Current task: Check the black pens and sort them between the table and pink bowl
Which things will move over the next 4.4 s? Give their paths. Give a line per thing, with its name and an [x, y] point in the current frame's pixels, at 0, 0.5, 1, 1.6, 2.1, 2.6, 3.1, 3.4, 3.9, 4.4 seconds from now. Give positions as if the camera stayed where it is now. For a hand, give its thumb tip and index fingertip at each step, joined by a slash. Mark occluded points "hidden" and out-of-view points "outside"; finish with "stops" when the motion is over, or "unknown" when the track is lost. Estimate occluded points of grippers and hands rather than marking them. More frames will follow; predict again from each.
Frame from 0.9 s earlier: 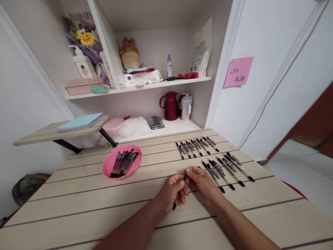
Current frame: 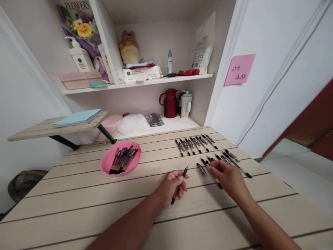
black gel pen: [180, 185] [179, 185] [181, 186] [199, 175] [202, 175] [202, 176] [202, 177] [200, 178] stops
left hand: [184, 177]/[187, 178] [185, 178]/[188, 178] [186, 179]/[184, 177] [184, 176]/[184, 170] [186, 178]/[186, 173] [186, 179]/[186, 174] [186, 180]/[186, 175] [180, 171]/[180, 167] [123, 163]/[123, 159] [133, 156]/[132, 156]
right hand: [208, 168]/[208, 167] [212, 179]/[210, 182] [205, 186]/[206, 190] [209, 189]/[209, 195] [208, 186]/[210, 191] [207, 187]/[210, 191] [205, 185]/[210, 191] [199, 192]/[201, 198] [164, 191]/[167, 192] [157, 176]/[159, 182]

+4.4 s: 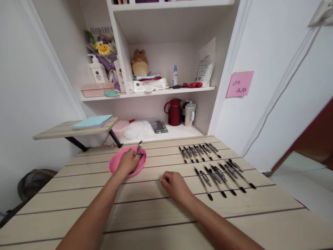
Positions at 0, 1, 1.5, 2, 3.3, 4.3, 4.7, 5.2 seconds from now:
black gel pen: [138, 151] [172, 192] [170, 192] [171, 192] [172, 194] [173, 197] [176, 194] [188, 187]
clear pen cap with black tip: [140, 145] [184, 163] [193, 177] [195, 178] hidden hidden [196, 181] [196, 181]
left hand: [140, 159]/[139, 159] [177, 188]/[178, 178] [176, 187]/[178, 178] [176, 188]/[178, 180] [179, 186]/[178, 189] [180, 187]/[180, 190] [182, 187]/[183, 188] [188, 179]/[188, 177]
right hand: [162, 179]/[164, 185] [187, 158]/[183, 159] [196, 178]/[197, 180] [198, 178]/[200, 182] [181, 175]/[179, 178] [190, 168]/[189, 168] [210, 183]/[209, 181] [203, 190]/[206, 195]

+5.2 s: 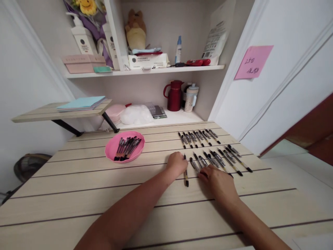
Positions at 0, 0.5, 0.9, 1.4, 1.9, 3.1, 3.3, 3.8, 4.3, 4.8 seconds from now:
black gel pen: [186, 171] [190, 172] [192, 171] stops
clear pen cap with black tip: hidden hidden hidden hidden hidden hidden hidden [156, 153] [159, 155] [173, 137]
left hand: [186, 163]/[186, 161] [186, 162]/[184, 156] [190, 166]/[186, 157] [191, 166]/[186, 157] [192, 165]/[188, 156] [127, 154]/[122, 147] [123, 151]/[121, 147] [157, 165]/[156, 164] [159, 165]/[162, 160] [159, 166]/[163, 162]
right hand: [201, 173]/[203, 177] [200, 172]/[203, 176] [197, 178]/[203, 184] [199, 179]/[203, 184] [200, 179]/[204, 184] [146, 185]/[150, 184] [144, 174]/[147, 176] unknown

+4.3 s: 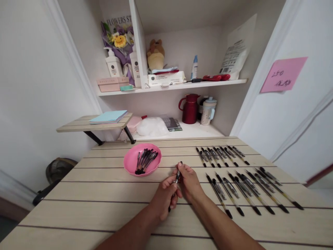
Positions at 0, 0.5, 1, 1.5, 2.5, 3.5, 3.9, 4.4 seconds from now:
clear pen cap with black tip: [179, 172] [193, 152] [194, 154] stops
right hand: [180, 164]/[178, 169] [190, 153]/[189, 156] [197, 157]/[197, 155] [199, 154]/[200, 154] [195, 156]/[198, 156] [180, 167]/[181, 174] stops

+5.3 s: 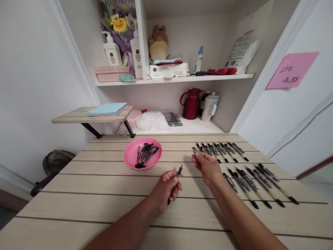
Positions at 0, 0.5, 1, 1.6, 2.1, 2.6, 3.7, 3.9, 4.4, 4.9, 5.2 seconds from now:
black gel pen: [175, 185] [175, 184] [175, 185] [175, 184] [175, 185] [175, 185] [186, 156] [192, 153] [193, 152] stops
left hand: [180, 178]/[181, 177] [180, 179]/[181, 177] [180, 179]/[181, 177] [180, 179]/[181, 178] [179, 179]/[181, 178] [179, 179]/[181, 178] [172, 171]/[173, 166] [172, 172]/[174, 167] [173, 172]/[175, 169] [175, 173]/[177, 170] [158, 159]/[160, 157]
right hand: [194, 153]/[195, 153] [202, 159]/[202, 160] [199, 158]/[201, 158] [196, 154]/[202, 157] [196, 154]/[201, 155] [196, 153]/[201, 155] [192, 166]/[192, 169] [197, 160]/[197, 162] [199, 160]/[198, 160] [190, 168]/[190, 169] [182, 180]/[180, 184]

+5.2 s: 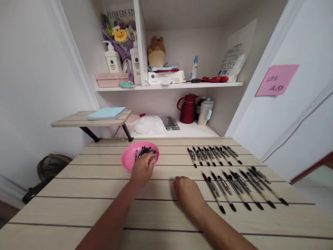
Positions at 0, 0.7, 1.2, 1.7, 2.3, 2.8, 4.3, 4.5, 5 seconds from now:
black gel pen: hidden [172, 162] [181, 184] [185, 183] [173, 180] [174, 181] [174, 180] [175, 180] [176, 184]
clear pen cap with black tip: hidden [176, 149] [187, 168] [199, 161] [200, 154] hidden [184, 151] stops
left hand: [155, 162]/[157, 160] [172, 169]/[169, 172] [184, 183]/[187, 181] [185, 187]/[189, 180] [175, 177]/[178, 172] [176, 178]/[179, 172] [176, 178]/[179, 172] [176, 178]/[179, 173] [180, 183]/[180, 179]
right hand: [178, 184]/[177, 187] [181, 171]/[176, 171] [186, 168]/[180, 169] [197, 161]/[191, 161] [199, 157]/[200, 159] [198, 167]/[198, 164] [186, 156]/[186, 154] [187, 152]/[187, 155] [183, 166]/[181, 169]

